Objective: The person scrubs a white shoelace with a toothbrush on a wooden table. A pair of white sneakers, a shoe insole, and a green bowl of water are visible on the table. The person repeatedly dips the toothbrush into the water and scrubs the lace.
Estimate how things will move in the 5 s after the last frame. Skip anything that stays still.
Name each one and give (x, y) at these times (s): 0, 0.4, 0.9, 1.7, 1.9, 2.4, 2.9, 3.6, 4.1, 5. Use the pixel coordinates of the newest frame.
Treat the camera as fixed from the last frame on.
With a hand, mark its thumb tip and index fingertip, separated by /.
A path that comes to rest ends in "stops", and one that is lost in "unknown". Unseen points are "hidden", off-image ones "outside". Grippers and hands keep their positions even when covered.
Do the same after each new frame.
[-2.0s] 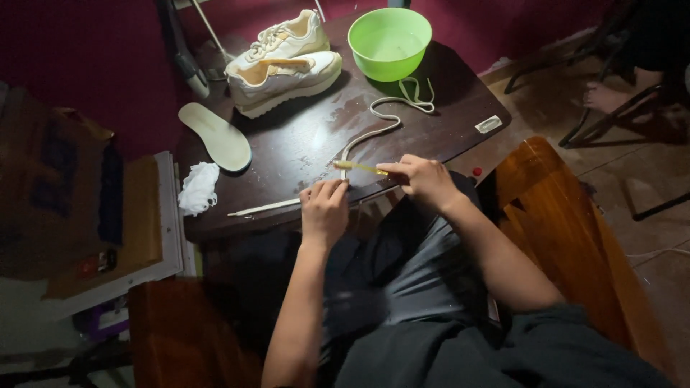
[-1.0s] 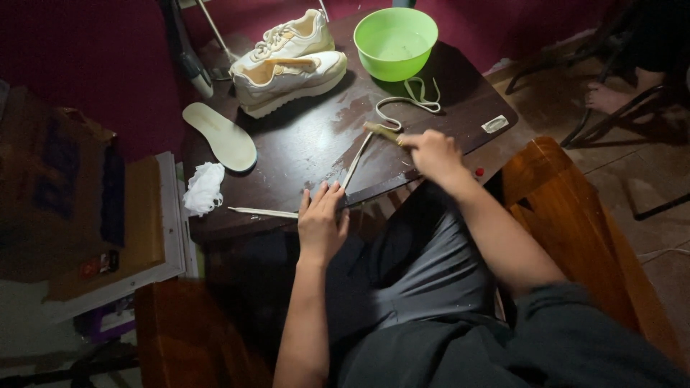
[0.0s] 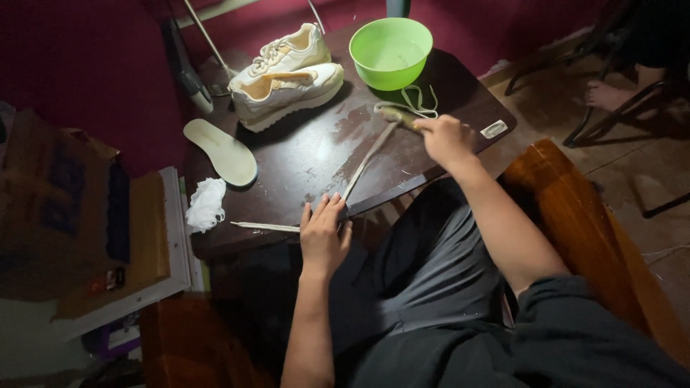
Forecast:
yellow toothbrush: (411, 123) (399, 129) (365, 111) (412, 144) (390, 176) (392, 169) (415, 131) (388, 166) (406, 140) (416, 128)
right hand: (425, 133)/(412, 129) (393, 146)/(394, 137) (371, 135)/(373, 117) (427, 153)/(414, 146) (417, 174)/(402, 168) (417, 173)/(401, 167) (426, 141)/(414, 137) (411, 163)/(395, 159) (420, 138)/(408, 135) (430, 134)/(417, 131)

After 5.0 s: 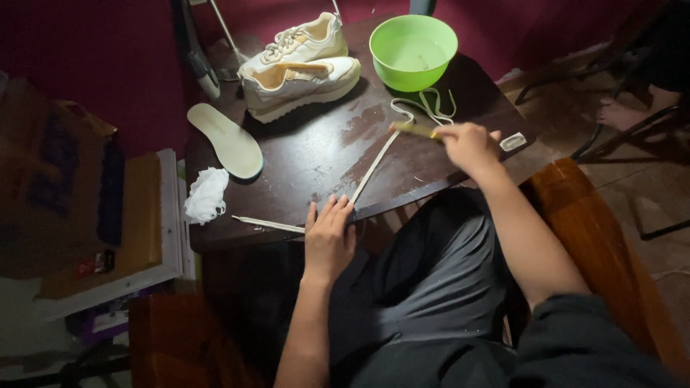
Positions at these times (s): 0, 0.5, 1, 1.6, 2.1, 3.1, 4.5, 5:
yellow toothbrush: (431, 133) (414, 154) (428, 142) (425, 147) (420, 130) (467, 97) (408, 169) (422, 156)
white shoelace: (385, 148) (390, 138) (383, 158) (376, 158) (376, 154) (371, 157) (386, 155) (381, 166)
left hand: (353, 229)/(353, 206) (379, 194)/(369, 174) (378, 214)/(367, 199) (368, 215)/(362, 197) stops
right hand: (446, 140)/(432, 136) (432, 160)/(420, 151) (442, 147)/(432, 141) (442, 154)/(431, 145) (432, 139)/(421, 132) (460, 116)/(463, 105) (423, 162)/(420, 157) (434, 155)/(429, 151)

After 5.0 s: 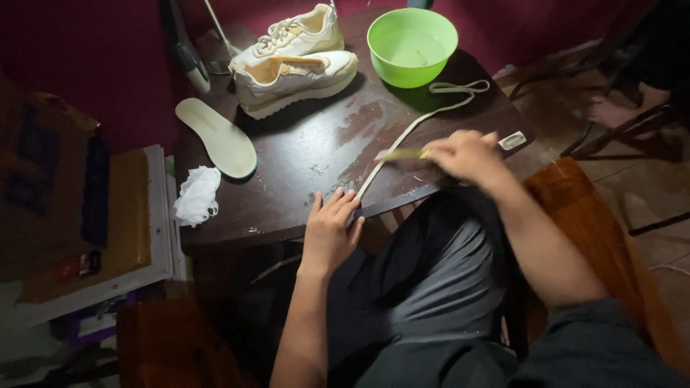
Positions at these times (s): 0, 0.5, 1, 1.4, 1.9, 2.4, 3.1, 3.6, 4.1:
yellow toothbrush: (420, 154) (435, 138) (446, 128) (439, 135) (450, 129) (451, 134) (393, 134) (402, 189) (420, 164)
white shoelace: (379, 165) (383, 161) (383, 162) (382, 160) (385, 161) (384, 164) (388, 156) (370, 171) (362, 176)
left hand: (363, 219)/(360, 199) (362, 219)/(359, 200) (362, 219)/(359, 199) (362, 218)/(359, 198) (362, 217)/(359, 198) (363, 219)/(358, 199) (395, 189)/(383, 162) (369, 209)/(357, 193) (366, 206)/(356, 192)
right hand: (432, 154)/(428, 149) (442, 143)/(441, 139) (450, 135)/(448, 129) (444, 140)/(442, 137) (455, 135)/(456, 130) (461, 141)/(460, 132) (399, 142)/(399, 154) (424, 199)/(412, 183) (431, 178)/(423, 166)

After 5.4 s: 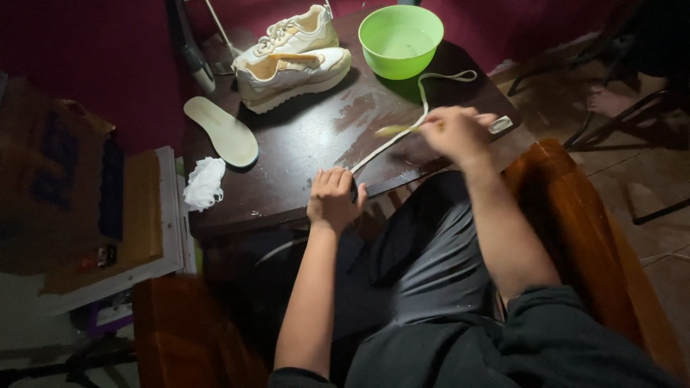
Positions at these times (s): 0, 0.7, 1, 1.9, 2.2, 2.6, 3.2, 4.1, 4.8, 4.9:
yellow toothbrush: (420, 127) (414, 141) (385, 153) (408, 132) (420, 132) (391, 148) (425, 128) (382, 144) (377, 156) (386, 157)
white shoelace: (361, 164) (359, 168) (357, 167) (360, 168) (358, 169) (355, 172) (394, 137) (347, 168) stops
left hand: (364, 188)/(351, 179) (364, 189)/(351, 178) (364, 189)/(353, 179) (364, 191)/(353, 179) (364, 191)/(352, 179) (364, 190)/(352, 178) (394, 164)/(388, 144) (355, 184)/(347, 174) stops
right hand: (423, 130)/(422, 125) (419, 139)/(419, 134) (393, 151)/(392, 143) (418, 131)/(417, 125) (422, 132)/(424, 125) (399, 149)/(397, 138) (431, 127)/(432, 120) (382, 144)/(386, 141) (383, 151)/(385, 147) (390, 160)/(389, 154)

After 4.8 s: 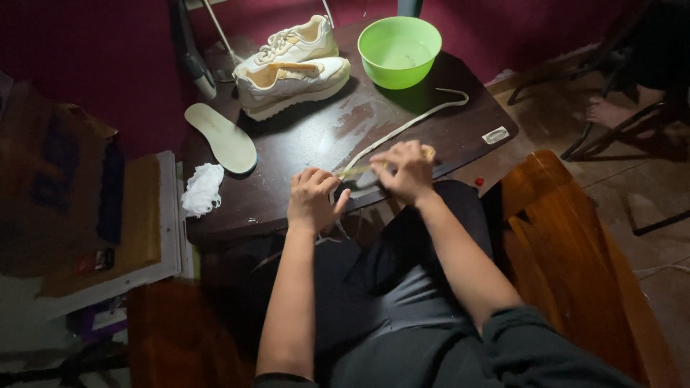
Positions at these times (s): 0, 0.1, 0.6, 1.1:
yellow toothbrush: (373, 166) (382, 168) (387, 186) (383, 184)
white shoelace: (340, 179) (340, 180) (345, 179) (351, 193)
left hand: (347, 192)/(339, 185) (347, 193)/(339, 185) (350, 197)/(340, 189) (357, 214)/(348, 199)
right hand: (379, 161)/(381, 157) (385, 171)/(385, 165) (409, 178)/(404, 173) (401, 204)/(391, 188)

